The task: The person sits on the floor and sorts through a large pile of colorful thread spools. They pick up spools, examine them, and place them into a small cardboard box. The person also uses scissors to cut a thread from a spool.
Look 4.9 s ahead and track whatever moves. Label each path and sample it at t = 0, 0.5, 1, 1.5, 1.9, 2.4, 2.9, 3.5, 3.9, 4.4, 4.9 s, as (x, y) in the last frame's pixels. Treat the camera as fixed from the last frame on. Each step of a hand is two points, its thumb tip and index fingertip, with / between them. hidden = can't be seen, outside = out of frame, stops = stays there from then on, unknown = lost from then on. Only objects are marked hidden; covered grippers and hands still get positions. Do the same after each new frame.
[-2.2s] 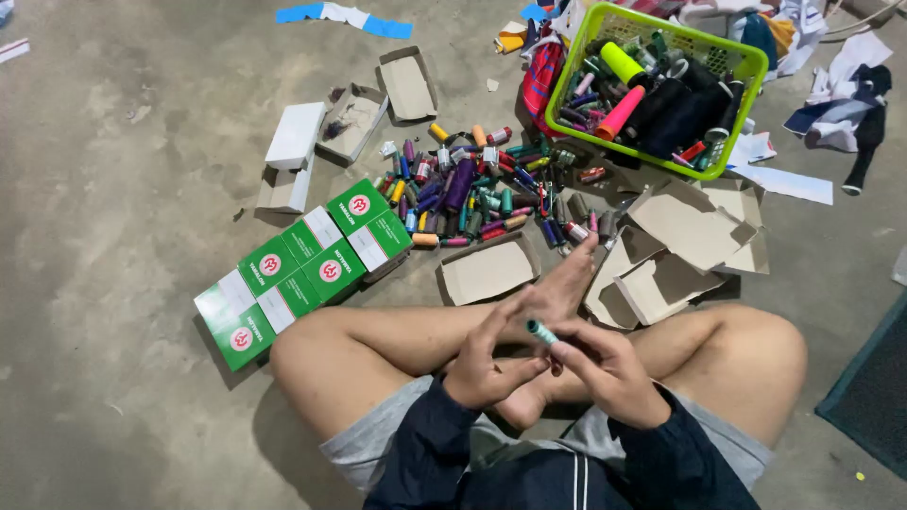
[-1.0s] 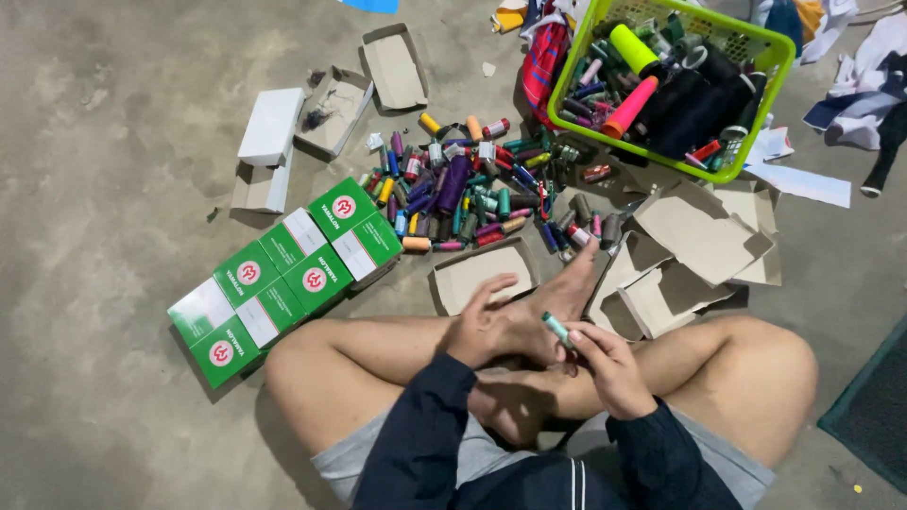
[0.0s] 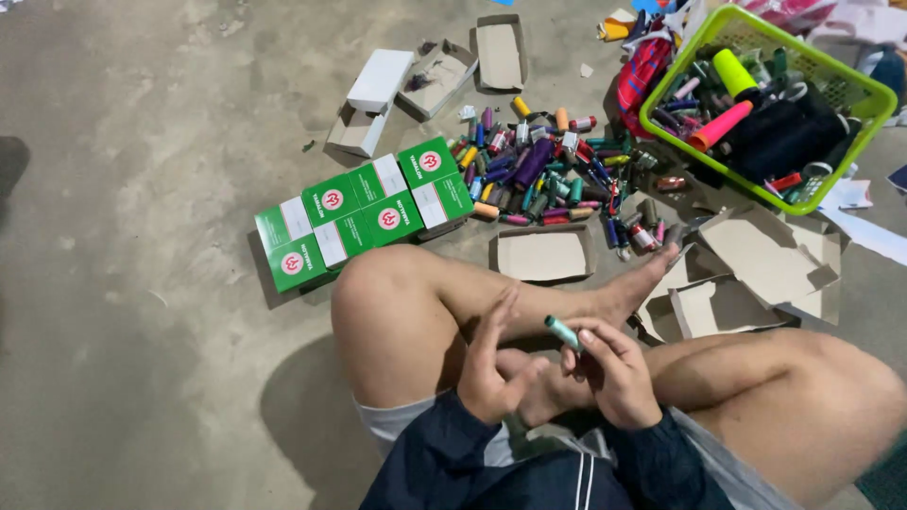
mint green thread spool: (563, 333) (545, 339) (556, 369) (572, 292) (544, 237) (520, 235) (512, 226) (518, 224) (528, 216) (527, 213) (522, 221)
black thread scissors: hidden hidden hidden hidden hidden hidden (631, 190) (545, 227) (561, 222) (561, 220) (551, 223)
left hand: (542, 359)/(515, 295) (561, 350)/(564, 321) (579, 375)/(590, 337) (562, 308)/(566, 295) (533, 238)/(537, 236) (512, 226)/(522, 222) (505, 216)/(515, 213) (510, 220)/(522, 214) (528, 239)/(526, 225) (523, 233)/(529, 231) (516, 230)/(519, 232)
right hand: (582, 334)/(560, 326) (567, 335)/(550, 340) (573, 362)/(556, 368) (591, 298)/(574, 279) (554, 251)/(546, 221) (613, 197)/(632, 195) (626, 190)/(635, 188) (523, 236)/(527, 239) (543, 217)/(544, 229) (543, 217)/(545, 227) (538, 218)/(544, 238)

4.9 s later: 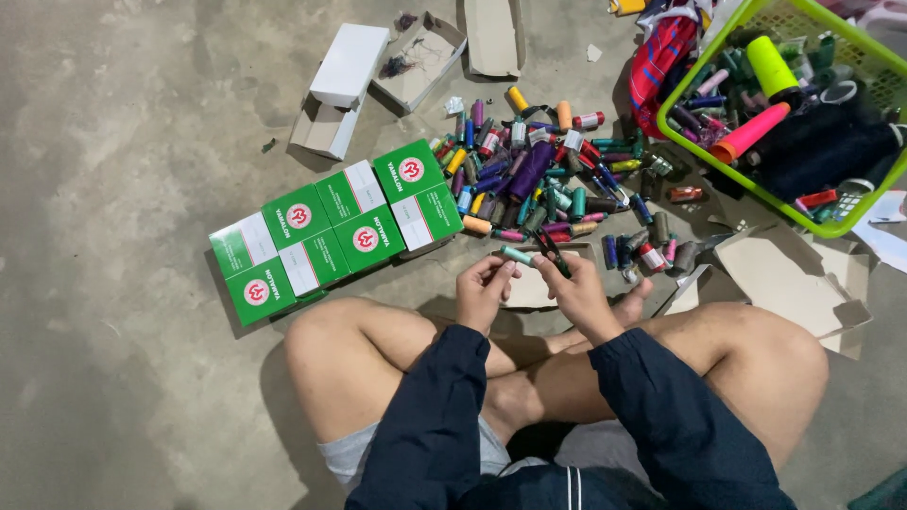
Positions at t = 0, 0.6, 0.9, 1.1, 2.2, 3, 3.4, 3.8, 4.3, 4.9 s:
mint green thread spool: (519, 256) (520, 258) (519, 259) (513, 255) (521, 259) (512, 254) (518, 260) (529, 255) (496, 266) (496, 266)
black thread scissors: (553, 255) (557, 253) (554, 253) (532, 261) (607, 181) stops
left hand: (512, 264)/(515, 266) (504, 258)/(509, 255) (501, 259)/(507, 256) (497, 253)/(500, 251) (503, 254)/(509, 247) (493, 253)/(496, 244) (504, 256)/(507, 248) (490, 264)/(497, 264) (469, 255)/(480, 257) (469, 253)/(479, 255)
right hand: (538, 257)/(545, 281) (541, 253)/(549, 281) (543, 243)/(545, 278) (545, 251)/(546, 292) (522, 267)/(525, 295) (590, 240)/(614, 209) (533, 262)/(524, 258) (533, 270)/(536, 264) (518, 280)/(516, 264) (528, 344)/(526, 318)

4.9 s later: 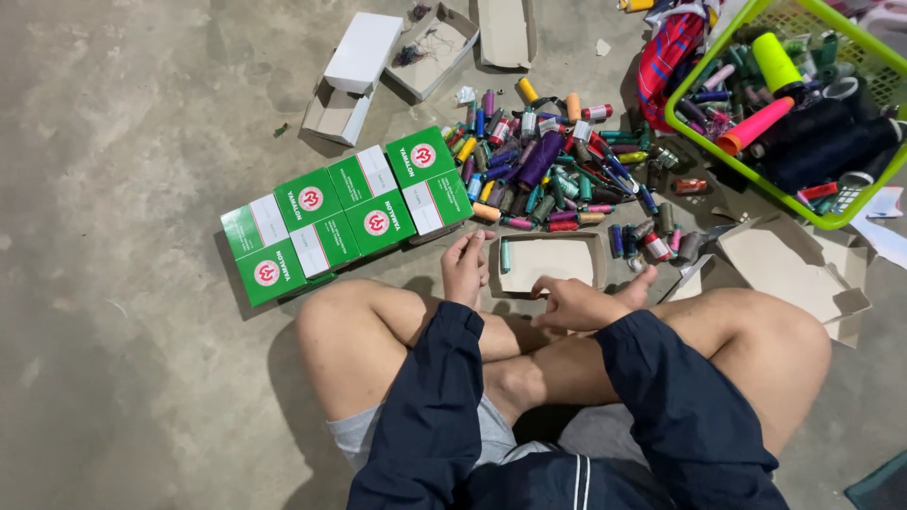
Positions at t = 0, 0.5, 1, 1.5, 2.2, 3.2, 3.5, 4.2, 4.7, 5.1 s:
left hand: (481, 234)/(491, 236) (476, 237)/(486, 239) (484, 259)/(493, 265) (491, 286)/(493, 299) (467, 306)/(486, 302) (528, 236)/(560, 241) (521, 233)/(558, 245) (542, 248)/(539, 240) (524, 231)/(549, 220) (526, 235)/(551, 214)
right hand: (537, 325)/(534, 300) (550, 313)/(556, 285) (523, 301)/(521, 309) (520, 332)/(525, 284) (576, 343)/(558, 339) (569, 257)/(550, 233) (562, 260)/(549, 234) (560, 253)/(554, 248) (553, 255)/(548, 252) (549, 260)/(546, 257)

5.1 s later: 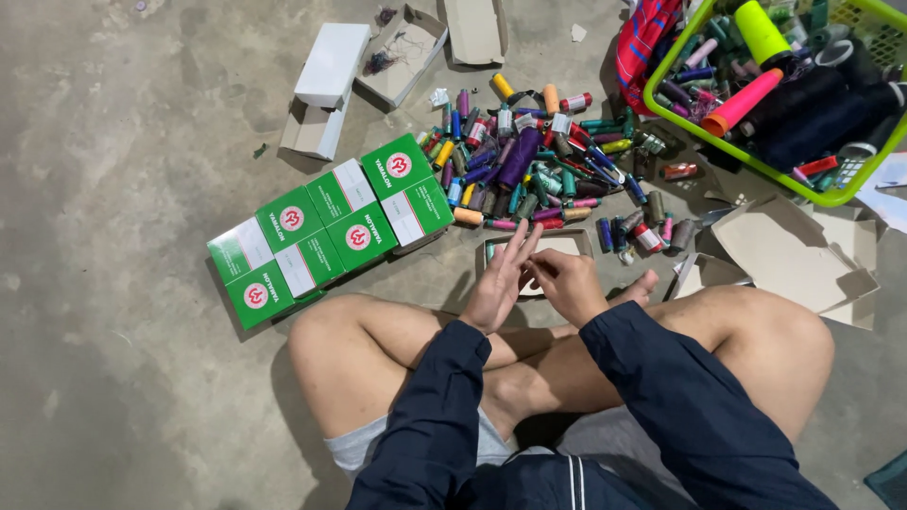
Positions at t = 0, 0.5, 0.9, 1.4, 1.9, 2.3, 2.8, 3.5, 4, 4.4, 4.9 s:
left hand: (497, 245)/(526, 218) (482, 232)/(503, 226) (490, 235)/(510, 232) (504, 239)/(528, 231) (501, 240)/(530, 236) (505, 240)/(531, 236) (506, 240)/(533, 236) (522, 251)/(520, 219) (553, 279)/(543, 227) (508, 247)/(522, 225) (531, 260)/(535, 234)
right hand: (530, 264)/(526, 261) (555, 238)/(551, 246) (550, 243)/(549, 256) (534, 264)/(540, 257) (539, 255)/(539, 243) (545, 248)/(534, 243) (540, 255)/(530, 238) (543, 250)/(543, 236) (546, 242)/(548, 230) (544, 250)/(543, 246) (536, 251)/(538, 242)

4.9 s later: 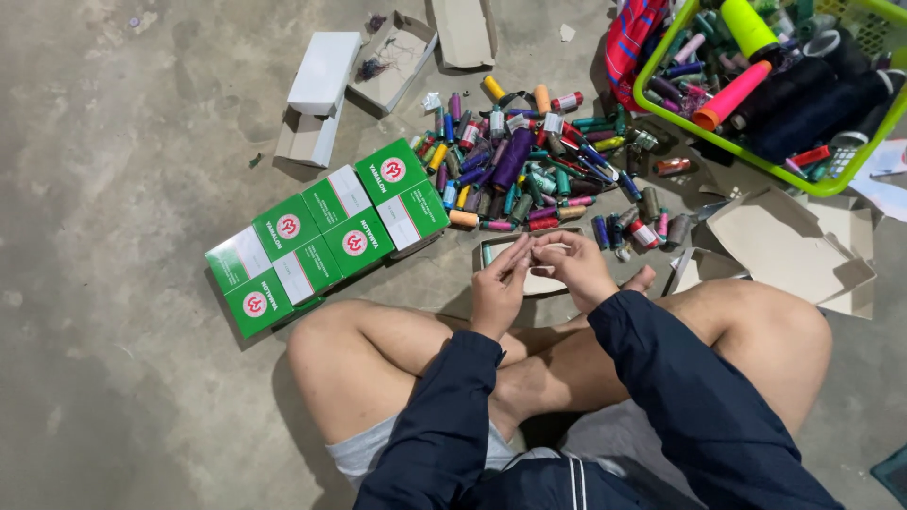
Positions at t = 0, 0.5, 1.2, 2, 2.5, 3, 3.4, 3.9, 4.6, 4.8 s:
left hand: (526, 260)/(529, 234) (519, 256)/(510, 243) (517, 254)/(514, 228) (485, 239)/(491, 233) (488, 241)/(495, 237) (496, 250)/(500, 240) (409, 159)/(408, 145) (370, 157)/(373, 152) (383, 149)/(389, 148) (391, 151)/(396, 150)
right hand: (532, 251)/(534, 242) (536, 246)/(547, 234) (526, 252)/(519, 257) (534, 292)/(537, 302) (526, 265)/(527, 275) (523, 257)/(530, 258) (499, 227)/(496, 218) (366, 130)/(369, 124) (536, 210)/(524, 178) (605, 236)/(602, 215)

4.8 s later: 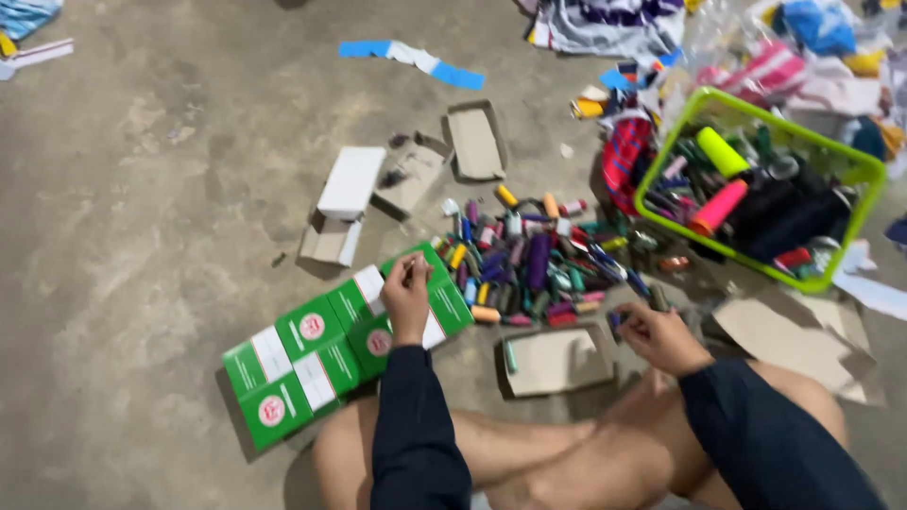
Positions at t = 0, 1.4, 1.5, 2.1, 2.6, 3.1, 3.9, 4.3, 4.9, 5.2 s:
teal thread spool: (576, 282) (576, 282) (576, 282) (573, 278) (568, 274) (518, 302) (511, 293) stops
left hand: (420, 257)/(423, 256) (517, 350)/(493, 332) (511, 351)/(493, 331) (516, 349)/(495, 331) (512, 333)/(492, 328) (503, 305)/(504, 297) (502, 300)/(496, 293) (504, 301)/(495, 289) (502, 301)/(498, 293) (494, 297)/(491, 290)
right hand: (623, 333)/(617, 313) (594, 336)/(602, 330) (598, 337)/(603, 330) (575, 287)/(582, 291) (581, 288)/(579, 286) (557, 316)/(548, 304) (558, 292)/(549, 282) (564, 286)/(572, 247) (533, 318)/(525, 320) (532, 322)/(528, 312)

